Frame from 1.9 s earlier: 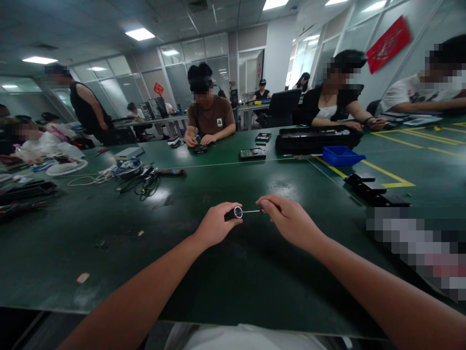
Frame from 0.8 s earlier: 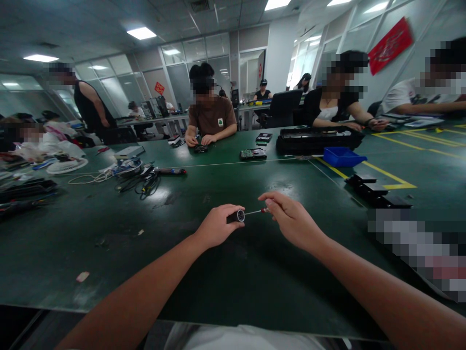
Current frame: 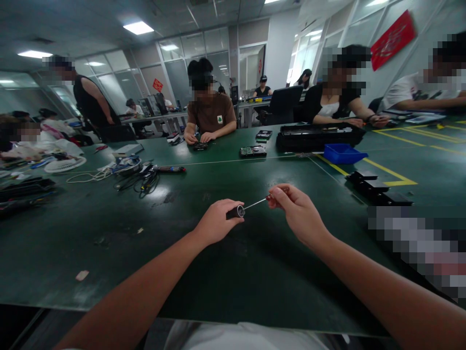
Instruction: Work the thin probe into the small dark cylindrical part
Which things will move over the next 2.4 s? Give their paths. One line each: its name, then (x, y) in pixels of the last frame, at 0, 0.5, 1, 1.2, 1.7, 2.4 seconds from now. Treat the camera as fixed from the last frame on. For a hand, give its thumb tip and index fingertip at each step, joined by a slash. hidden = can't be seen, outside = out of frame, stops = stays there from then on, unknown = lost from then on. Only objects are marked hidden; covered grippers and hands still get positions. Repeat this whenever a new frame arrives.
small dark insert: hidden (246, 217) (260, 228) (260, 228) (259, 226) hidden
left hand: (242, 219)/(246, 206) (245, 224)/(249, 209) (241, 213)/(244, 200) (247, 216)/(243, 210) (263, 231)/(261, 220) (263, 227)/(257, 223)
right hand: (273, 190)/(267, 194) (265, 200)/(262, 203) (269, 195)/(266, 199) stops

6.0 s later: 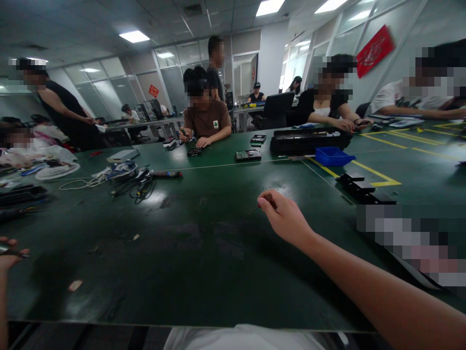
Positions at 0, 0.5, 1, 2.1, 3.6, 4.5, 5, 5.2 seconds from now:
dark cylinder with silver rim: hidden hidden (71, 212) (233, 210) (235, 215) (234, 213) (237, 219) (237, 219)
right hand: (260, 200)/(258, 202) (260, 200)/(258, 203) (259, 199)/(257, 202) (276, 193)/(272, 188) (263, 202)/(256, 199) (269, 195)/(266, 200) (258, 206)/(257, 207) (258, 205)/(257, 207)

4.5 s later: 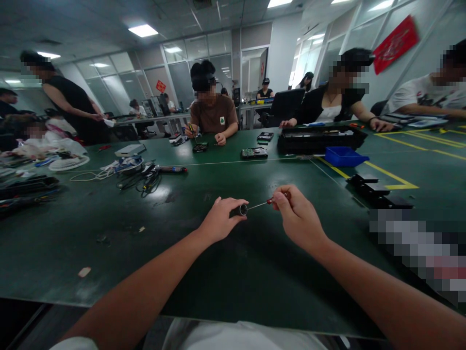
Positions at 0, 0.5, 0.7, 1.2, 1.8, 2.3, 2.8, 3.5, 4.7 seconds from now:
left hand: (244, 216)/(249, 204) (246, 222)/(252, 209) (247, 223)/(253, 209) (244, 212)/(245, 201) (246, 218)/(246, 213) (252, 218)/(247, 216) (251, 215)/(248, 218) (253, 218)/(252, 218) unknown
right hand: (276, 193)/(273, 198) (264, 204)/(264, 204) (264, 203)/(263, 205) (270, 196)/(269, 199) stops

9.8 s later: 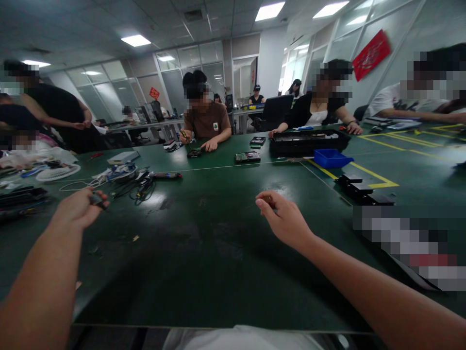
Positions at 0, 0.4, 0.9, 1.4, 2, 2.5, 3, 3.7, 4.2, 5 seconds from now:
dark cylinder with silver rim: hidden (209, 200) (234, 216) (234, 214) (237, 217) (235, 215) (235, 213) (237, 218) (229, 207) (250, 220)
right hand: (258, 201)/(256, 201) (258, 200)/(262, 207) (271, 196)/(266, 194) (260, 203)/(260, 202) (262, 203)/(257, 201) (264, 202)/(259, 196) (273, 188)/(267, 194) (260, 203)/(257, 204) (265, 197)/(261, 199) (268, 194)/(265, 196)

